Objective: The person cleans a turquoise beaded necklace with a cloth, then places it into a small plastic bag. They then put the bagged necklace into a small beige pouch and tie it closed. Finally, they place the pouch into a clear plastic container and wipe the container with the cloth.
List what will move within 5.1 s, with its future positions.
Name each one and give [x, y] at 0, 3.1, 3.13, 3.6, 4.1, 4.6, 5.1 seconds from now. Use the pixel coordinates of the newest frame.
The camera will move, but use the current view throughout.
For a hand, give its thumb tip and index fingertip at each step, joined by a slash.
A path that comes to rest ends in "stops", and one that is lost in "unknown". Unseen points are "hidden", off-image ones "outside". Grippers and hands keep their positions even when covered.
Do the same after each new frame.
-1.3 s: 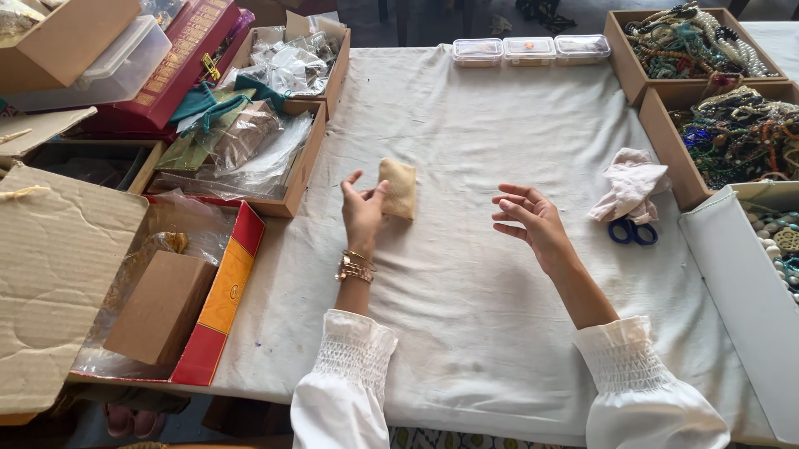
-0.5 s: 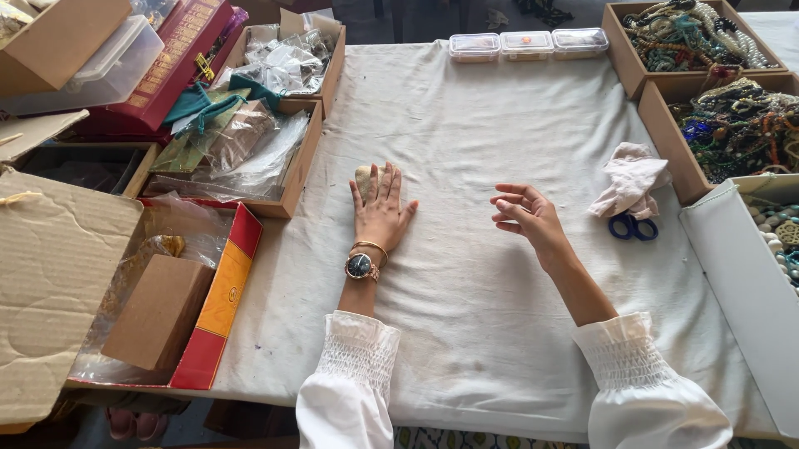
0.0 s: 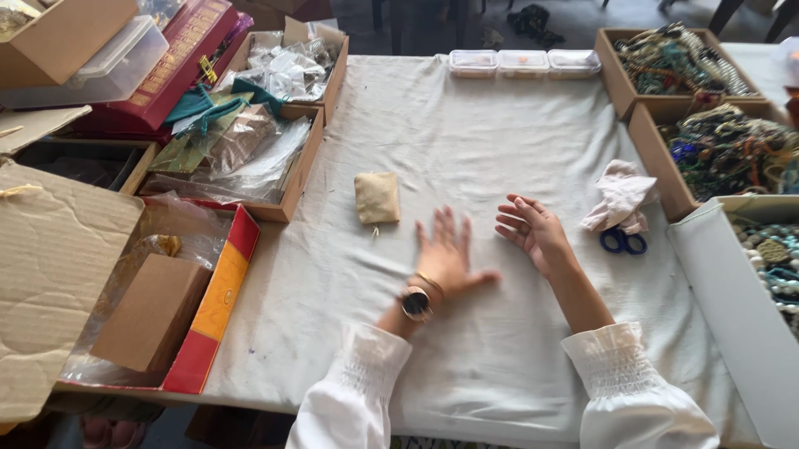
clear plastic hinged container: hidden [315, 385] [336, 374] [484, 197] [486, 212] [469, 208] [519, 210]
left hand: [498, 277]/[462, 214] [364, 412]/[321, 325] [364, 412]/[321, 325] [504, 229]/[470, 187] [502, 242]/[472, 179] [472, 216]/[424, 181] [505, 264]/[480, 231]
right hand: [518, 203]/[508, 198] [505, 210]/[495, 205] [505, 209]/[495, 205] [526, 194]/[500, 202] [513, 207]/[505, 192] [564, 188]/[531, 204] [565, 201]/[567, 183]

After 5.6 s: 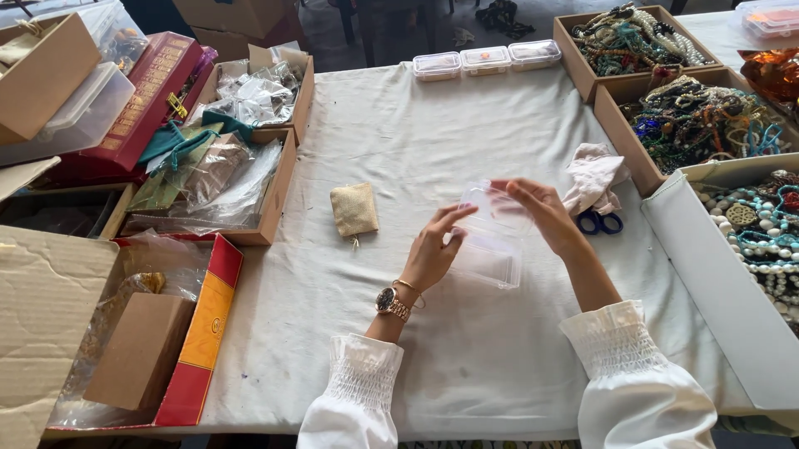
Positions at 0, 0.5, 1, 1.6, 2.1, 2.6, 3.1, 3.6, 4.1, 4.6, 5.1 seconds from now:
clear plastic hinged container: [489, 243] [461, 215] [467, 235] [471, 231] [471, 228] [475, 227] [477, 223] [465, 222] [461, 211] [441, 192] [456, 200]
pale pink cloth: [593, 178] [558, 127] [455, 207] [441, 206] [439, 193] [431, 196] [429, 197] [418, 199] [422, 213] [456, 220] [469, 218]
left hand: [469, 231]/[474, 207] [458, 226]/[427, 194] [454, 214]/[439, 186] [420, 204]/[419, 188] [455, 221]/[442, 204] [463, 233]/[455, 227] [463, 225]/[460, 206] [456, 216]/[454, 208] [312, 192]/[309, 183] [453, 221]/[445, 197] [470, 248]/[407, 190]
right hand: [511, 188]/[500, 181] [528, 169]/[559, 136] [497, 187]/[467, 171] [476, 252]/[470, 235] [456, 251]/[448, 239] [478, 213]/[476, 209] [486, 202]/[488, 194] [468, 214]/[463, 206] [466, 229]/[460, 221] [465, 237]/[461, 201] [485, 226]/[481, 215]

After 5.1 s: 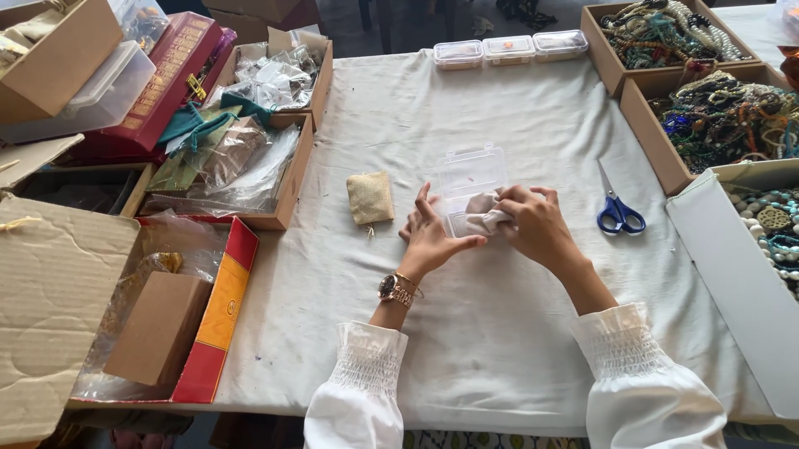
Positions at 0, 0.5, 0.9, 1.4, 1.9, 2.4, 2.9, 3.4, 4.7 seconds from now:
pale pink cloth: [487, 213] [491, 212] [482, 215] [495, 215] [484, 213] [486, 216] [488, 214] [476, 218] [469, 216]
left hand: [485, 243]/[424, 182] [485, 248]/[443, 189] [486, 249]/[461, 192] [485, 250]/[457, 191] [484, 249]/[460, 192] [486, 252]/[457, 192] stops
right hand: [503, 222]/[500, 211] [498, 225]/[494, 221] [486, 226]/[481, 217] [500, 222]/[489, 222] [477, 228]/[479, 211] [493, 221]/[498, 218] [496, 224]/[493, 215] [480, 231]/[478, 224] [457, 242]/[462, 227]

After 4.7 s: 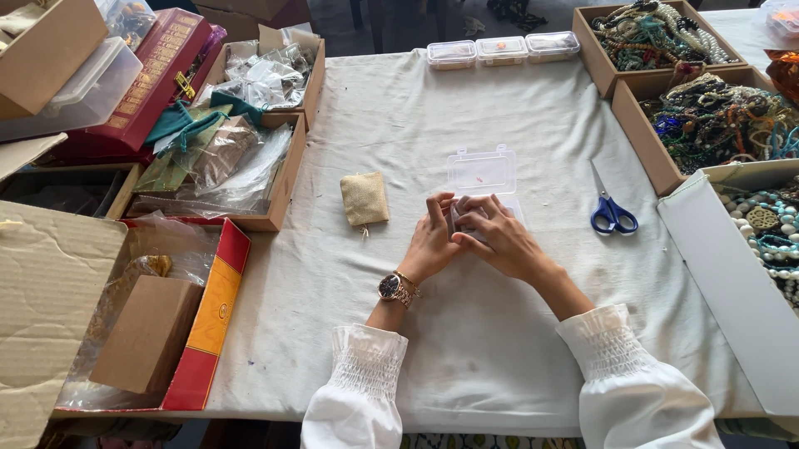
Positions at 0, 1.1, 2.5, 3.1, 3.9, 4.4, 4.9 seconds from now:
pale pink cloth: [464, 216] [461, 220] [467, 211] [476, 220] [483, 212] [471, 216] [487, 210]
right hand: [453, 242]/[458, 226] [461, 242]/[468, 220] [462, 234]/[466, 220] [468, 228]/[498, 214] [498, 221]/[499, 205] [472, 229]/[464, 225] [491, 224]/[495, 228]

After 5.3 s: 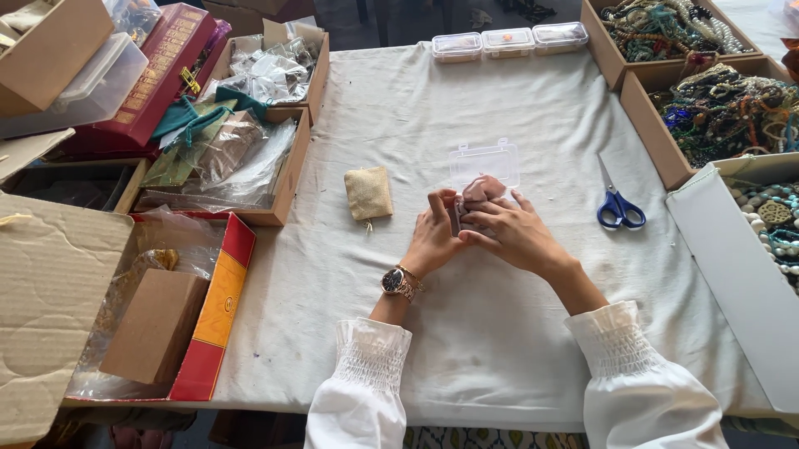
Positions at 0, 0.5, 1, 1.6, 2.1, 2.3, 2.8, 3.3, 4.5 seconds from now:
small beige pouch: [368, 192] [368, 192] [368, 192] [368, 192] [366, 192] [366, 191] [440, 190] [467, 203] [475, 209]
clear plastic hinged container: [486, 187] [488, 192] [490, 193] [480, 191] [480, 191] [478, 190] [470, 194] stops
pale pink cloth: [481, 196] [507, 199] [477, 217] [592, 176] [568, 171] stops
left hand: [476, 237]/[448, 195] [486, 242]/[448, 198] [482, 247]/[449, 195] [459, 219]/[433, 185] [398, 209]/[370, 187] [387, 200]/[374, 184] [408, 185]/[392, 162] [440, 191]/[428, 173] [456, 211]/[435, 189]
right hand: [464, 239]/[463, 221] [470, 233]/[499, 210] [466, 233]/[474, 218] [549, 191]/[571, 169] [489, 212]/[495, 207] [474, 234]/[483, 224] [492, 195]/[490, 170] [494, 203]/[492, 178] [498, 200]/[506, 182]

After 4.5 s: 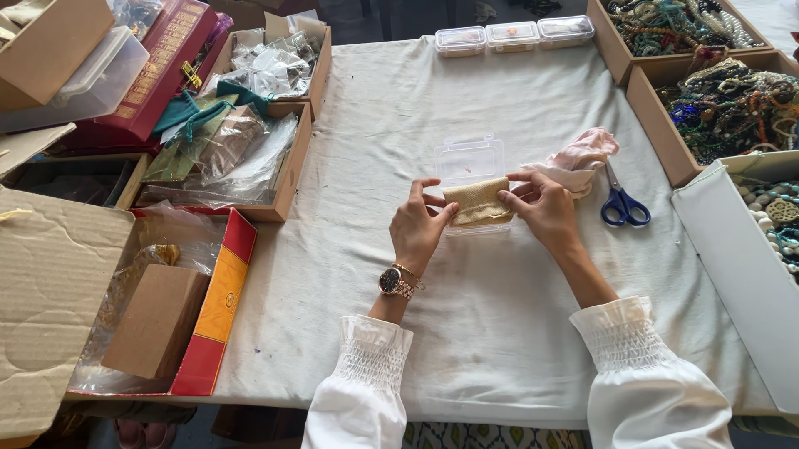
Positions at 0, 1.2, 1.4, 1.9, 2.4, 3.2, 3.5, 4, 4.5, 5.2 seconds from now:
left hand: [458, 205]/[436, 183] [478, 218]/[470, 205] [479, 220]/[479, 205] [481, 227]/[480, 219] [451, 199]/[448, 193] [452, 224]/[447, 218] [456, 227]/[445, 222] [458, 220]/[444, 219] [458, 221]/[445, 220] [486, 235]/[482, 226]
right hand: [501, 194]/[509, 176] [501, 211]/[501, 197] [500, 217]/[499, 201] [498, 213]/[499, 204] [499, 206]/[502, 198] [497, 222]/[499, 214] [501, 216]/[502, 210] [506, 231]/[499, 218] [497, 228]/[498, 219] [497, 231]/[496, 223]

